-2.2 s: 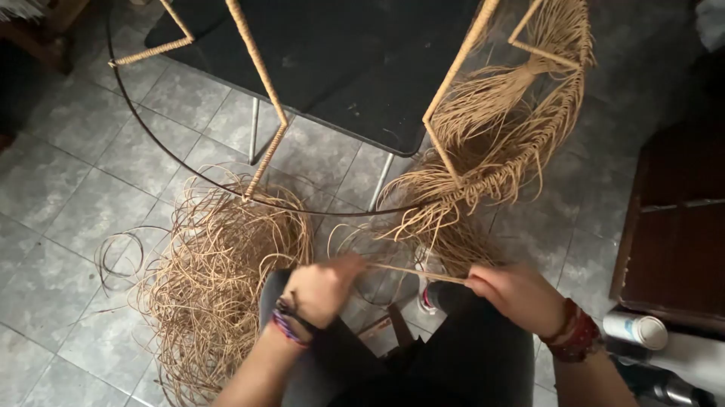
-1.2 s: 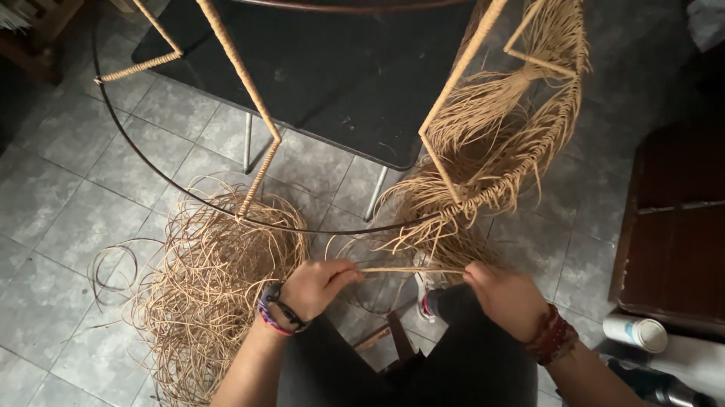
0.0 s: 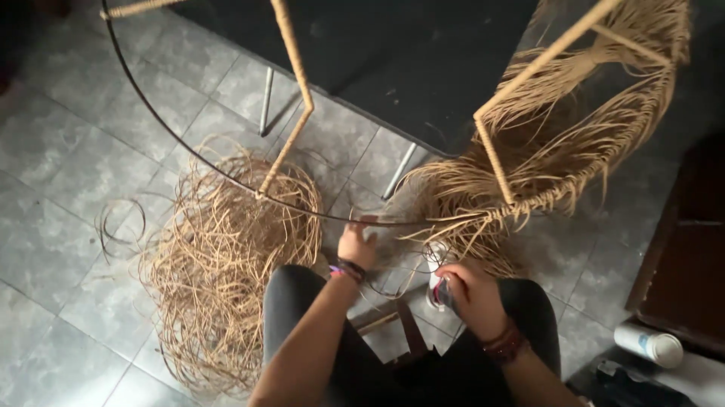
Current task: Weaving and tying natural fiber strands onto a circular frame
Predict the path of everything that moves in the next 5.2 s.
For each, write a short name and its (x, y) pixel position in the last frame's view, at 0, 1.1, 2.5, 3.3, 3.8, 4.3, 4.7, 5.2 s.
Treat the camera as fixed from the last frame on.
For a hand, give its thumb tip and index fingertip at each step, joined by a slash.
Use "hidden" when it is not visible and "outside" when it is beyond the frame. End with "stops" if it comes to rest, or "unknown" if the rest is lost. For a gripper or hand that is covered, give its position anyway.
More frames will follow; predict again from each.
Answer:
tan fiber strand: (410, 260) hidden (422, 257) (430, 291) (432, 262) (414, 198) (389, 223) (423, 231)
left hand: (373, 235)/(372, 219) (327, 227)/(331, 224) (345, 250)/(360, 247) (427, 295)/(425, 290) (424, 267)/(424, 260) (418, 267)/(413, 253) (422, 243)/(416, 226) (420, 247)/(421, 244)
right hand: (451, 274)/(438, 273) (353, 243)/(345, 226) (498, 304)/(489, 311) (453, 288)/(441, 288) (457, 272)/(446, 245) (453, 201)/(449, 193) (436, 211)/(436, 209) (446, 258)/(438, 238)

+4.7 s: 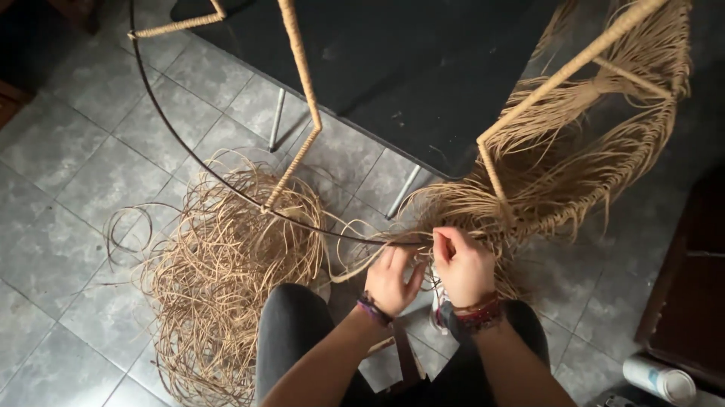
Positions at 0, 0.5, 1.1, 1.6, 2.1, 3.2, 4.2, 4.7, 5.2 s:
tan fiber strand: (391, 244) (425, 254) (444, 256) (445, 268) (434, 259) (420, 275) (420, 276) (419, 276) (430, 280)
left hand: (424, 266)/(418, 249) (422, 269)/(423, 267) (457, 243)/(447, 237) (450, 284)/(442, 277) (441, 254)/(432, 249) (420, 336)/(410, 335) (441, 309)/(432, 308) (398, 328)/(411, 317) (447, 310)/(424, 286)
right hand: (438, 234)/(438, 233) (446, 283)/(439, 262) (460, 284)/(454, 283) (453, 284)/(460, 299) (442, 284)/(441, 281) (433, 281)/(431, 285) (436, 286)/(430, 285) (436, 290)/(430, 290) (443, 289)/(436, 292)

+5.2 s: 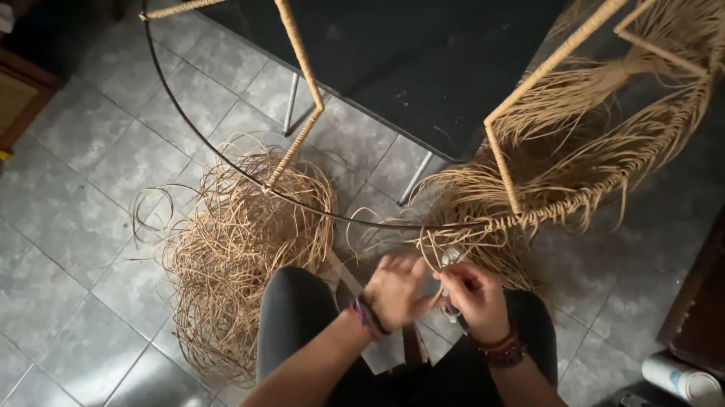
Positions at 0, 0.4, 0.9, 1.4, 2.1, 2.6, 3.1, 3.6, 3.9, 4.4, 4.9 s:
tan fiber strand: (431, 265) (445, 259) (451, 243) (436, 244) (430, 254) (432, 243) (432, 240) (458, 234) (497, 228) hidden hidden
left hand: (447, 295)/(425, 271) (452, 272)/(447, 263) (442, 207)/(437, 213) (418, 161)/(416, 184) (435, 307)/(443, 290) (430, 245)/(438, 255) (424, 238)/(442, 257) (455, 232)/(454, 226) (499, 225)/(494, 202) (520, 300)/(508, 282) (291, 241)/(296, 234)
right hand: (443, 274)/(436, 276) (456, 274)/(453, 270) (456, 262)/(442, 267) (444, 288)/(436, 300) (438, 289)/(429, 273) (434, 278)/(435, 297) (469, 228)/(478, 226) (499, 240)/(511, 190) (522, 241)/(520, 188) (484, 279)/(479, 250) (295, 268)/(281, 246)

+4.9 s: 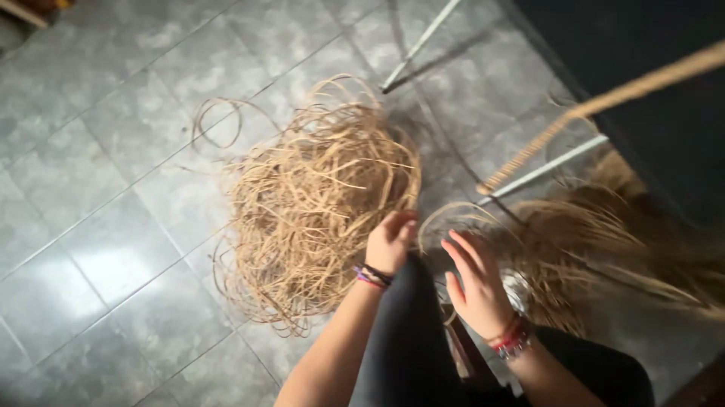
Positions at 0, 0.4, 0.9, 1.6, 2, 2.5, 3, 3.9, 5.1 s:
tan fiber strand: hidden (364, 191) (380, 211) (479, 281) (475, 290) (472, 286) (476, 283) (473, 288) (423, 271)
left hand: (412, 225)/(417, 218) (365, 193)/(363, 187) (425, 264)/(435, 276) (529, 360)/(540, 374) (393, 222)/(391, 209) (541, 382)/(523, 388) (396, 219)/(408, 231) (378, 201)/(381, 200) (352, 220)/(379, 208)
right hand: (450, 270)/(444, 242) (409, 238)/(400, 213) (420, 254)/(398, 247) (515, 299)/(478, 300) (549, 349)/(536, 362) (505, 298)/(477, 294) (576, 335)/(546, 320) (553, 354)/(524, 327) (482, 315)/(468, 288)

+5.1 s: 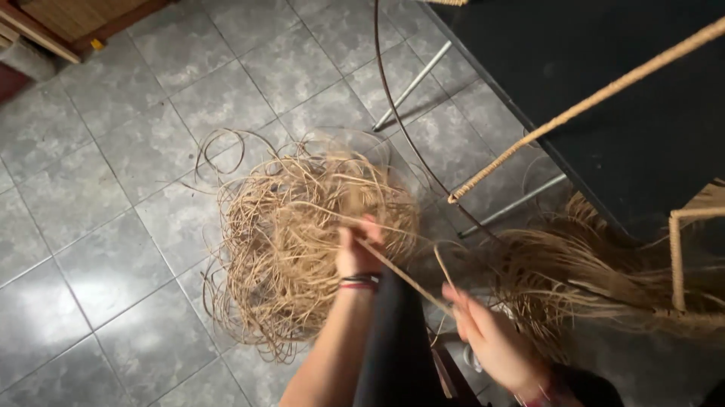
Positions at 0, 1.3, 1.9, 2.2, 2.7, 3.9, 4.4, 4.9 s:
tan fiber strand: (406, 277) (424, 257) (428, 263) (423, 266) (406, 268) (426, 267) (423, 266) (468, 288)
left hand: (342, 231)/(367, 222) (400, 288)/(398, 276) (408, 268)/(415, 266) (401, 274)/(402, 267) (377, 230)/(376, 248) (404, 254)/(387, 274) (331, 231)/(327, 228) (426, 261)/(433, 274)
right hand: (458, 314)/(445, 290) (435, 268)/(432, 283) (437, 284)/(433, 300) (439, 291)/(435, 287) (422, 291)/(416, 294) (429, 291)/(424, 301) (482, 297)/(467, 304) (484, 323)/(476, 340)

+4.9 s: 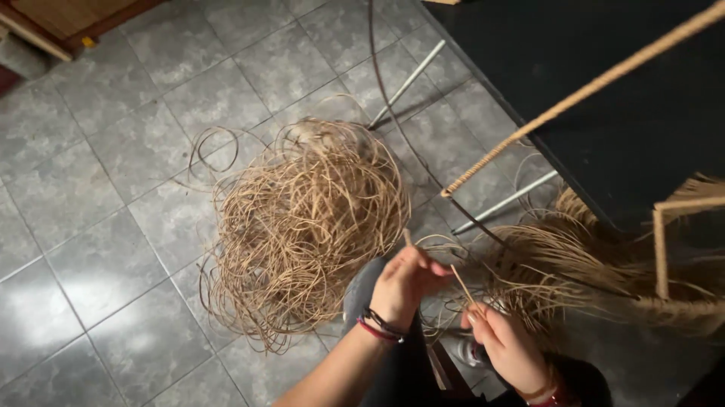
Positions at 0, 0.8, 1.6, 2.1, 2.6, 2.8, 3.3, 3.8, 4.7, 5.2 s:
tan fiber strand: (459, 280) (579, 379) outside (576, 393) (560, 353) (544, 386) (534, 356) (568, 359) (573, 345) (541, 282)
left hand: (418, 254)/(424, 267) (593, 342)/(604, 363) outside/(653, 400) (508, 378)/(508, 360) (467, 321)/(471, 312) outside/(587, 349) (498, 374)/(502, 329) (523, 351)/(530, 323) (557, 340)/(545, 333) (582, 333)/(595, 324)
right hand: (474, 315)/(467, 332) (578, 392)/(565, 388) outside outside outside outside outside/(602, 406) (616, 402)/outside (599, 377)/(602, 380) (595, 295)/(587, 284)

